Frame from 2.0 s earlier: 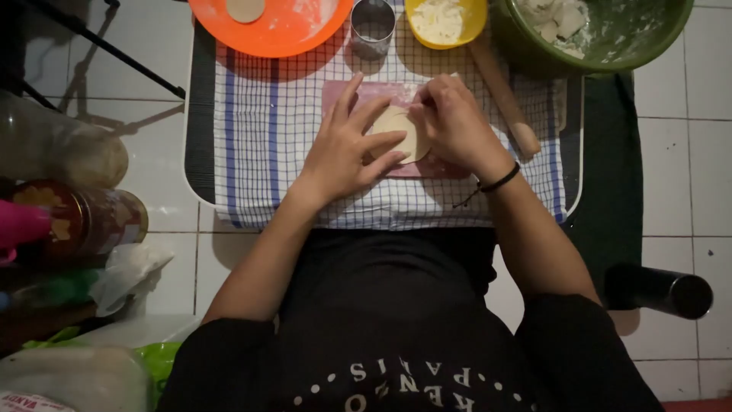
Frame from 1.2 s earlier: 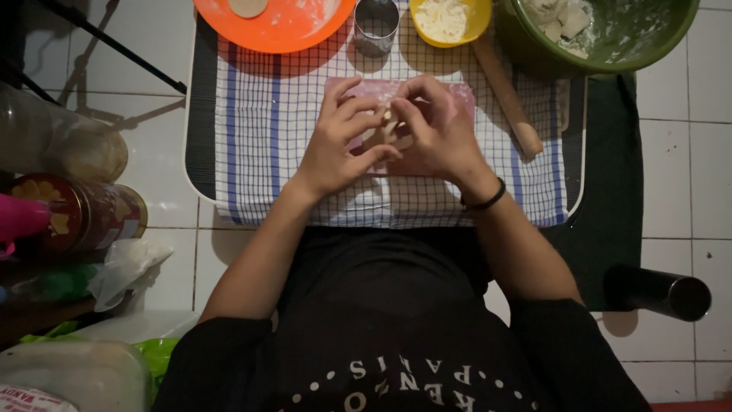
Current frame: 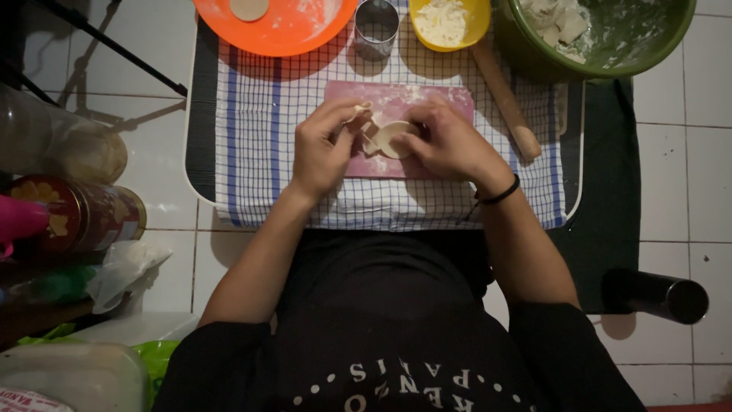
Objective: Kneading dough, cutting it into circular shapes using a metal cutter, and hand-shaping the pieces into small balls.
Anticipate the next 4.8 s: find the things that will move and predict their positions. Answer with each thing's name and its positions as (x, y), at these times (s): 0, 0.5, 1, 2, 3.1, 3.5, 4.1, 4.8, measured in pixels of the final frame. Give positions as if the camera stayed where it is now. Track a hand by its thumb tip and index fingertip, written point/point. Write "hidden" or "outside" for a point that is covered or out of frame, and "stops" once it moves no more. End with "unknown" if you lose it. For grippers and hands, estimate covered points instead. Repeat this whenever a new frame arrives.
round dough disc: (397, 140) (407, 133) (424, 130) (406, 103) outside outside outside (254, 7)
round dough disc: (249, 7) (249, 7) (249, 7) (249, 7) (249, 7) (249, 7) (242, 17) outside
stacked round dough discs: hidden hidden hidden (293, 10) (274, 6) (276, 0) outside outside
left hand: (366, 117)/(373, 117) (362, 106)/(365, 113) (367, 117)/(369, 121) outside outside outside (234, 3)/outside outside
right hand: (402, 147)/(403, 141) (409, 137)/(413, 132) (425, 129)/(428, 124) (412, 84)/(404, 79) outside outside outside outside

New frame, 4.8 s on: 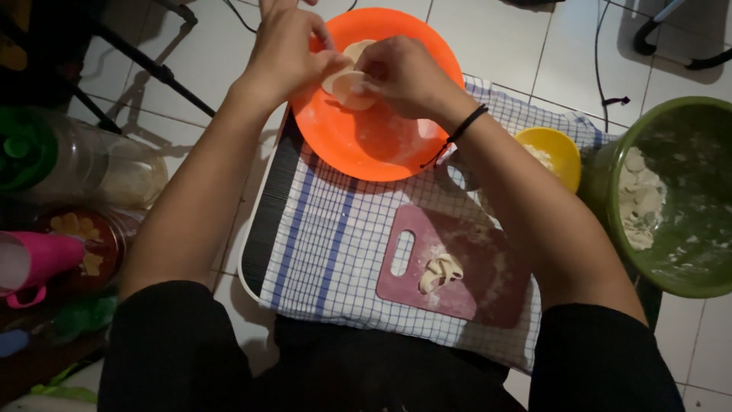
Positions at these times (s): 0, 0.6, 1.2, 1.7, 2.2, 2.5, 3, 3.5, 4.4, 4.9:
round dough disc: (355, 90) (352, 92) (388, 123) stops
dough scrap: (440, 272) (440, 272) (467, 287) (486, 313) (514, 312) (520, 315) (517, 318) (520, 321) (539, 326) (539, 326)
round dough disc: (335, 78) (341, 68) (382, 99) stops
large dough lump: (640, 192) (640, 192) (640, 192) (640, 192) (640, 192) (640, 192) (640, 192) (640, 192) (629, 226) (619, 227)
left hand: (341, 61)/(325, 54) (343, 48)/(328, 35) (449, 308)/(469, 260) (490, 318)/(492, 311) (519, 337)/(516, 321) (513, 322)/(514, 320) (511, 327)/(519, 318) (512, 336)/(517, 322) (728, 259)/outside (690, 247)/(690, 236)
right hand: (366, 91)/(369, 81) (362, 85)/(359, 68) (467, 329)/(481, 266) (498, 324)/(496, 309) (517, 318)/(525, 316) (524, 326)/(536, 309) (525, 330)/(525, 330) (520, 333)/(530, 339) outside outside/(728, 254)

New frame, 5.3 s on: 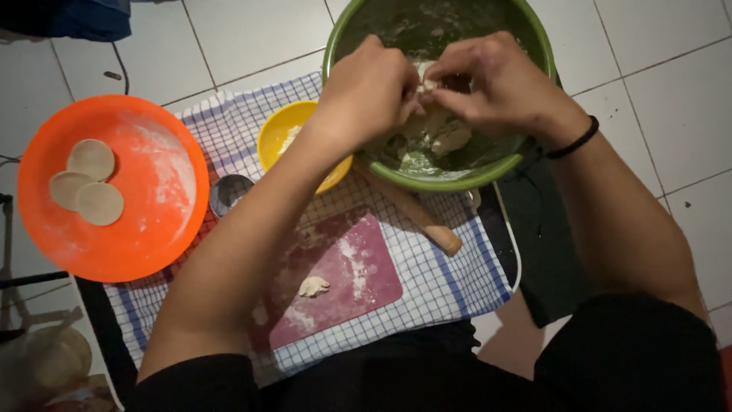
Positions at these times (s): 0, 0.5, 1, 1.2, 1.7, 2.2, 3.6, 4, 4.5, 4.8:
small dough piece: (426, 87) (441, 34) (429, 59) hidden hidden hidden hidden (405, 71) (405, 67) (411, 66)
large dough lump: (416, 120) (414, 112) (404, 84) (400, 77) (401, 77) (399, 67) (388, 110) stops
left hand: (410, 105)/(398, 103) (399, 110)/(390, 114) (399, 84)/(384, 80) (393, 64)/(384, 54) (392, 38)/(389, 17) (384, 55)/(388, 43) (346, 67)/(369, 12) stops
right hand: (435, 100)/(426, 85) (433, 52)/(430, 39) (423, 71)/(425, 67) (434, 76)/(421, 74) (431, 103)/(432, 98) (450, 94)/(446, 88) (405, 79)/(405, 60) (409, 68)/(410, 64) (406, 69)/(410, 55) (431, 68)/(405, 52)

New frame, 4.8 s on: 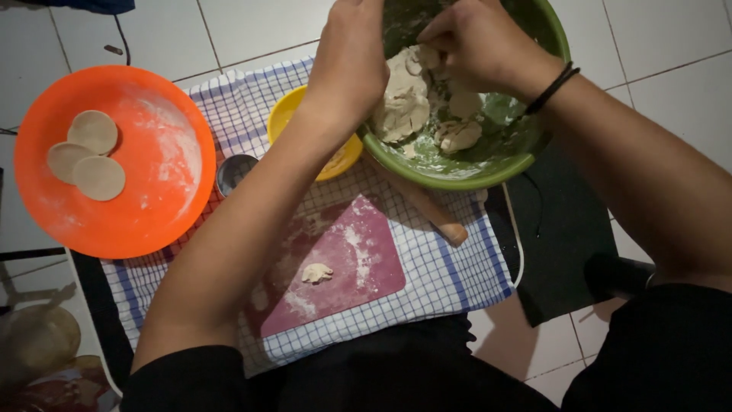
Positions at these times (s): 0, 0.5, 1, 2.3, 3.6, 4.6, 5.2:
small dough piece: (428, 54) (428, 53) (429, 53) hidden (308, 286) (310, 262) (312, 257)
large dough lump: (401, 96) (397, 99) (414, 113) (408, 103) (358, 210) stops
left hand: (367, 51)/outside (367, 54)/outside (403, 75)/(398, 69) (396, 57)/(390, 55) (302, 298)/(293, 284) (302, 276)/(297, 270) (307, 266)/(302, 260)
right hand: (448, 58)/(423, 39) (410, 63)/(425, 58) (431, 60)/(432, 55) (429, 73)/(426, 66) (318, 273)/(313, 264) (320, 265)/(324, 245) (334, 259)/(322, 242)

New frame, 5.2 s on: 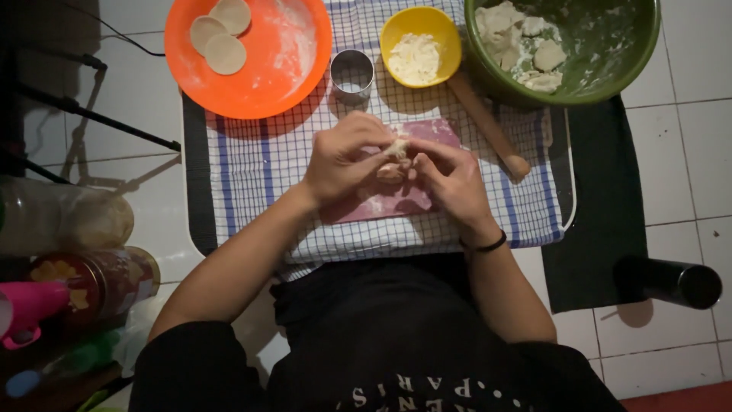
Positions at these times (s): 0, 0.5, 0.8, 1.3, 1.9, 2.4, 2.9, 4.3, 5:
small dough piece: (398, 150) (402, 161) (395, 167) (394, 158) (405, 159) (413, 94) hidden (396, 140) (393, 138)
left hand: (397, 150)/(395, 143) (403, 180)/(399, 151) (400, 183)/(400, 158) (402, 168)/(399, 137) (399, 168)/(404, 132) (372, 111)/(379, 119) (380, 131)/(384, 131) (395, 140)/(394, 129) (404, 150)/(399, 125)
right hand: (414, 160)/(404, 148) (401, 160)/(409, 153) (397, 171)/(408, 166) (409, 171)/(406, 140) (411, 160)/(412, 138) (413, 101)/(416, 91) (416, 73)/(411, 70) (410, 132)/(411, 128) (399, 141)/(396, 129)

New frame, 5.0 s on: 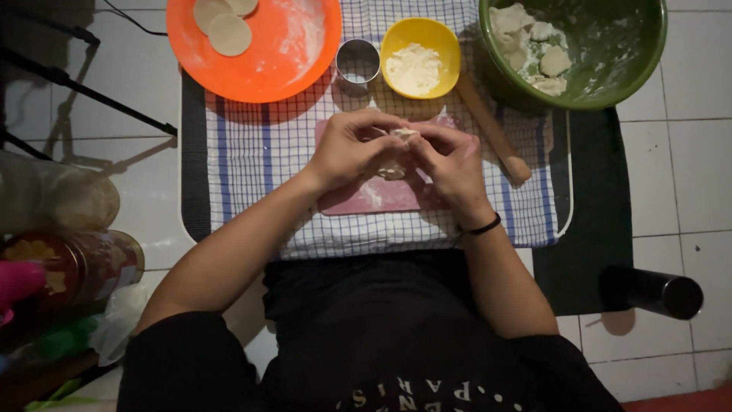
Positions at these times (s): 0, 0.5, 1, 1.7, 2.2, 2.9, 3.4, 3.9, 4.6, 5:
dough scrap: (391, 171) (391, 171) (393, 176) (403, 179) (409, 183) (425, 159) (418, 167) (412, 175) (420, 164) (420, 158)
small dough piece: (403, 135) (399, 137) (396, 126) (397, 135) (398, 152) (397, 149) (407, 151) (415, 166) (417, 161) (418, 153)
left hand: (413, 147)/(409, 122) (405, 142)/(404, 125) (404, 124)/(401, 118) (402, 144)/(398, 132) (402, 149)/(399, 140) (398, 172)/(397, 126) (413, 177)/(411, 170) (413, 154)/(409, 154) (419, 169)/(418, 158) (418, 161)/(418, 153)
right hand: (408, 138)/(405, 126) (401, 140)/(406, 131) (383, 177)/(386, 170) (396, 185)/(405, 174) (403, 187)/(410, 178) (422, 159)/(426, 158) (416, 172)/(418, 157) (409, 174)/(422, 147) (421, 168)/(428, 175) (420, 165)/(420, 156)

